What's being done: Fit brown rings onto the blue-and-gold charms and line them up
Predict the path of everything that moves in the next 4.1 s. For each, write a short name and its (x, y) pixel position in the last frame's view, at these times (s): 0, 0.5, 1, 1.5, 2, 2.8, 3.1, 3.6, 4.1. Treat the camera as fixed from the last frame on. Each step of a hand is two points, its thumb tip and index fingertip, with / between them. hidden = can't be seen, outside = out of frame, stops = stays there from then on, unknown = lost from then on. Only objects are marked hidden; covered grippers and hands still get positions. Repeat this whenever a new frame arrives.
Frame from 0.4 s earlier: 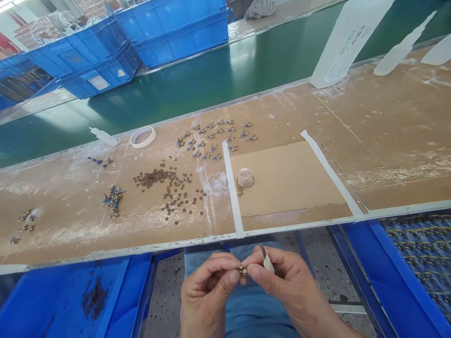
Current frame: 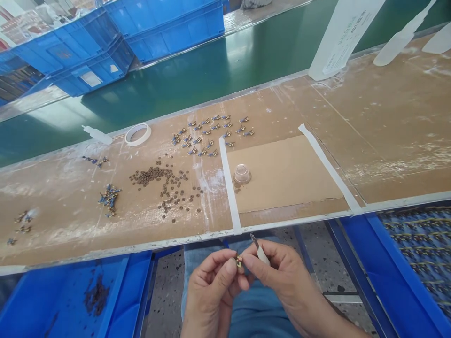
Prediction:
white-handled craft knife: (261, 253) (261, 252) (244, 247) (236, 245) (232, 245) stops
blue-and-gold charm: (239, 261) (237, 259) (220, 247) (220, 243) (220, 243) (221, 243) (220, 242) (221, 244) (217, 248)
left hand: (241, 261)/(236, 254) (245, 265)/(236, 257) (222, 247)/(218, 245) (221, 240)/(220, 244) (220, 239)/(219, 244) (221, 240)/(218, 244) (221, 240)/(219, 244) (221, 240)/(220, 244) (218, 246)/(218, 247)
right hand: (240, 253)/(246, 274) (239, 254)/(243, 271) (242, 250)/(236, 241) (235, 246)/(232, 248) (238, 247)/(230, 251) (235, 246)/(233, 252) stops

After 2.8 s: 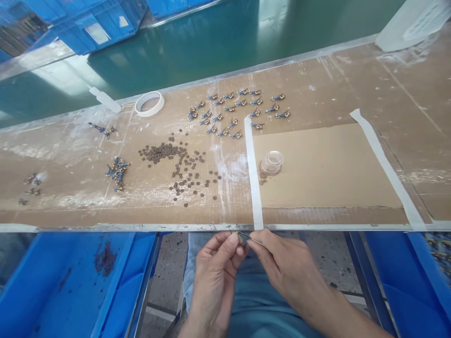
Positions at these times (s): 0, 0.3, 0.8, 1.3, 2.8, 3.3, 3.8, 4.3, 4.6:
white-handled craft knife: (251, 239) (252, 241) (250, 239) (252, 238) (329, 155) (331, 154) (342, 155) stops
blue-and-gold charm: (238, 236) (238, 235) (238, 237) (235, 241) (279, 148) (280, 149) (241, 160) (217, 174) (217, 174)
left hand: (240, 234)/(234, 236) (240, 233)/(235, 236) (238, 232)/(235, 236) (237, 240)/(234, 240) (274, 145)/(275, 152) (278, 148)/(277, 154) (238, 160)/(237, 162) (213, 175)/(213, 177) (215, 175)/(214, 177)
right hand: (255, 242)/(250, 247) (255, 242)/(250, 247) (258, 242)/(249, 247) (258, 241)/(252, 249) (327, 156)/(325, 146) (329, 156)/(324, 148) (342, 155)/(330, 147) (342, 158)/(326, 149) (338, 158)/(325, 149)

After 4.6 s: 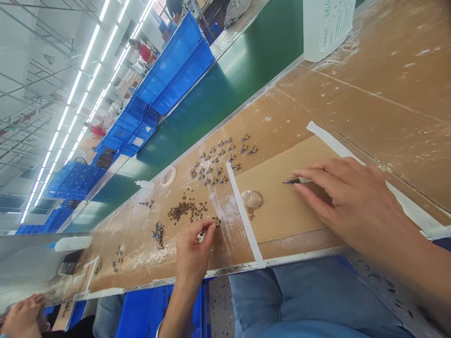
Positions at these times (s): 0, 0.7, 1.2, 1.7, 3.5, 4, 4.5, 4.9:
white-handled craft knife: (302, 180) (302, 180) (307, 178) (314, 178) stops
blue-and-gold charm: (216, 222) (218, 221) (217, 227) (240, 274) hidden hidden hidden hidden
blue-and-gold charm: hidden hidden hidden hidden hidden hidden (192, 234) (234, 203)
left hand: (214, 224)/(217, 224) (214, 224)/(219, 225) (212, 234)/(216, 230) (230, 284)/(233, 276) (152, 242)/(152, 239) (152, 235)/(152, 232) (187, 233)/(189, 229) (230, 208)/(232, 208)
right hand: (301, 184)/(292, 175) (302, 182)/(294, 176) (312, 183)/(303, 170) (255, 275)/(244, 275) unknown

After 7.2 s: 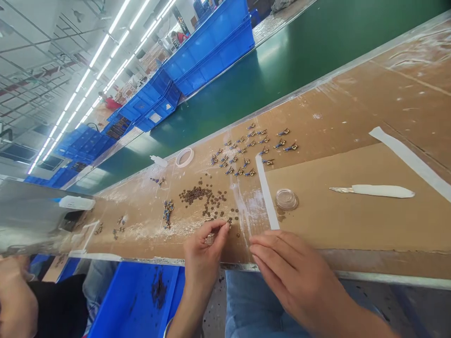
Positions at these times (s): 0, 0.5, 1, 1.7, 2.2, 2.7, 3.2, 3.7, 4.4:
blue-and-gold charm: (229, 223) (220, 219) (230, 216) (235, 215) (235, 215) (237, 215) (238, 214) (236, 232) (243, 254)
left hand: (226, 226)/(229, 225) (216, 223)/(219, 221) (226, 220)/(230, 220) (232, 217)/(234, 219) (234, 216)/(236, 220) (235, 217)/(239, 221) (237, 215)/(239, 221) (230, 235)/(231, 232) (233, 263)/(245, 269)
right hand: (261, 253)/(248, 249) (244, 238)/(239, 242) (250, 235)/(242, 235) (251, 240)/(248, 241) (252, 237)/(247, 239) (248, 239)/(242, 232) (250, 240)/(244, 235) (255, 231)/(242, 229) (257, 257)/(246, 257)

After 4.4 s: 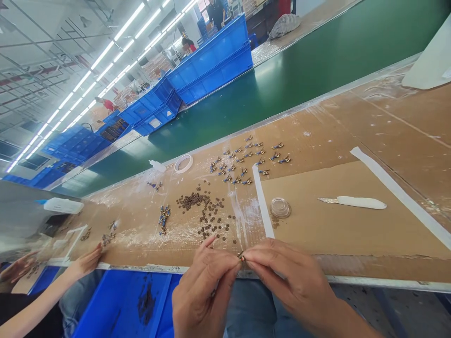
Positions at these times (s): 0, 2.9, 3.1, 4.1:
blue-and-gold charm: hidden (200, 212) (238, 210) (268, 197)
left hand: (232, 267)/(244, 271) (195, 212)/(192, 209) (241, 211)/(235, 205) (273, 197)/(261, 199)

